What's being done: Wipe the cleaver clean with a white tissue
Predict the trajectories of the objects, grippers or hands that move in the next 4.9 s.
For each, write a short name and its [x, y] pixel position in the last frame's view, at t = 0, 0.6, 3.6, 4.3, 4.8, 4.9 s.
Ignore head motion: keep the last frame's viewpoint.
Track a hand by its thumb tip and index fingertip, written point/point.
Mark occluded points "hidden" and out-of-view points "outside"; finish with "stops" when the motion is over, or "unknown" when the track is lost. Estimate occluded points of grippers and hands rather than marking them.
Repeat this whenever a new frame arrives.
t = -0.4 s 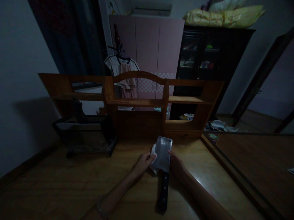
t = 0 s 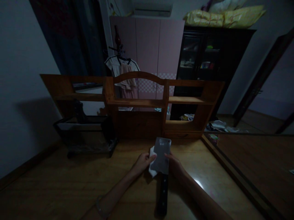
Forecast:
steel cleaver with black handle: [161, 167] [163, 167] [179, 170] [167, 165] [166, 166] [165, 166]
white tissue: [152, 163] [155, 154] [181, 167] [169, 161] [164, 159] [164, 150]
left hand: [156, 156]/[156, 159] [157, 163]/[159, 155] [180, 164]/[185, 173] [172, 169]/[171, 169] unknown

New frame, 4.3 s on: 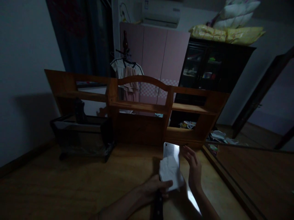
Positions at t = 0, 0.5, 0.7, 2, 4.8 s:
steel cleaver with black handle: [167, 177] [165, 178] [165, 178] [167, 176] [164, 172]
white tissue: [169, 172] [164, 170] [165, 160] [170, 155] [167, 157]
right hand: [189, 155]/[186, 148] [166, 173]/[160, 169] [167, 169]/[163, 157] [170, 162]/[168, 151] [172, 157]/[167, 147]

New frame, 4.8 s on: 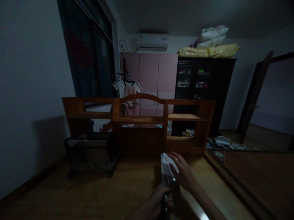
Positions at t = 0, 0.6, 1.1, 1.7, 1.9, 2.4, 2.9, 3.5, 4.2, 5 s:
steel cleaver with black handle: [167, 181] [167, 183] [170, 186] [171, 187] [170, 185] [170, 185] [170, 186] [170, 186] [172, 188] [172, 188]
white tissue: [168, 164] [167, 165] [171, 162] [176, 160] [172, 163] [174, 162] [174, 162] [173, 162] [179, 161] [180, 160]
left hand: [175, 189]/[173, 187] [173, 190]/[174, 187] [178, 197]/[176, 188] [178, 199]/[177, 189] [177, 196]/[176, 186] [177, 195]/[176, 187] [177, 197]/[176, 188] [177, 198]/[176, 188] [178, 196]/[178, 192] [178, 196]/[178, 190]
right hand: [173, 164]/[167, 155] [170, 174]/[168, 163] [175, 170]/[172, 161] [178, 171]/[173, 159] [177, 177]/[168, 165] [175, 171]/[170, 162] [176, 170]/[172, 162] [176, 170]/[172, 161] [179, 166]/[176, 156] [179, 168]/[175, 159]

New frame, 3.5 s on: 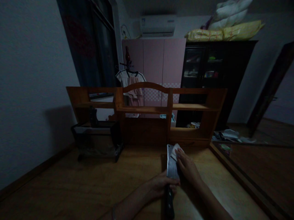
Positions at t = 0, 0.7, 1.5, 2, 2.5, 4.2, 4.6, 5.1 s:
white tissue: [176, 152] [182, 151] [183, 150] [175, 152] [181, 151] [172, 154] [174, 154] [175, 154]
left hand: [179, 184]/[178, 175] [180, 183]/[181, 179] [180, 182]/[180, 178] [181, 182]/[180, 179] [180, 181]/[179, 178] [170, 163]/[179, 173] [179, 181]/[179, 168] [178, 183]/[178, 166]
right hand: [179, 159]/[176, 150] [182, 156]/[179, 146] [182, 157]/[178, 148] [174, 160]/[170, 151] [179, 158]/[176, 150] [173, 163]/[168, 156] [174, 163]/[169, 157] [178, 159]/[174, 150]

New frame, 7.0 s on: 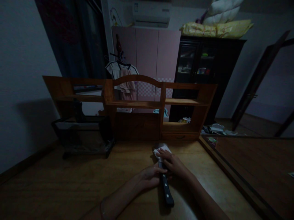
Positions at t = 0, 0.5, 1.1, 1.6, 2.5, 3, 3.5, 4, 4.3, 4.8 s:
white tissue: [162, 152] [165, 148] [170, 146] [163, 151] [169, 146] [173, 146] [168, 146] [173, 146] [173, 146] [167, 147]
right hand: [163, 160]/[157, 153] [165, 156]/[161, 148] [170, 151]/[168, 143] [165, 158]/[160, 155] [170, 152]/[166, 143] [172, 151]/[169, 143] [169, 153]/[165, 144] [173, 151]/[170, 142] [174, 151]/[171, 143] [168, 154]/[163, 145]

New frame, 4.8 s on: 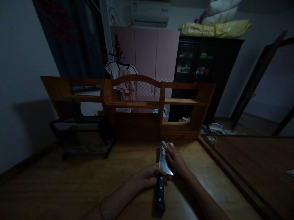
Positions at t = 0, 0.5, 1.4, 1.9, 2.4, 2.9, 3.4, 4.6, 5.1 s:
white tissue: [167, 147] [165, 149] [165, 149] [170, 146] [164, 147] [171, 146] [158, 151] [164, 157] [163, 148]
left hand: [166, 176]/[169, 164] [166, 175]/[168, 164] [165, 174]/[168, 163] [167, 176]/[170, 162] [168, 176]/[169, 165] [168, 176]/[170, 163] [166, 171]/[167, 158] [166, 173]/[168, 159] [166, 172]/[167, 157]
right hand: [168, 153]/[163, 145] [166, 156]/[161, 146] [166, 155]/[161, 150] [170, 151]/[167, 144] [164, 155]/[159, 146] [169, 152]/[167, 143] [162, 159]/[156, 151] [164, 156]/[159, 157] [163, 157]/[161, 147]

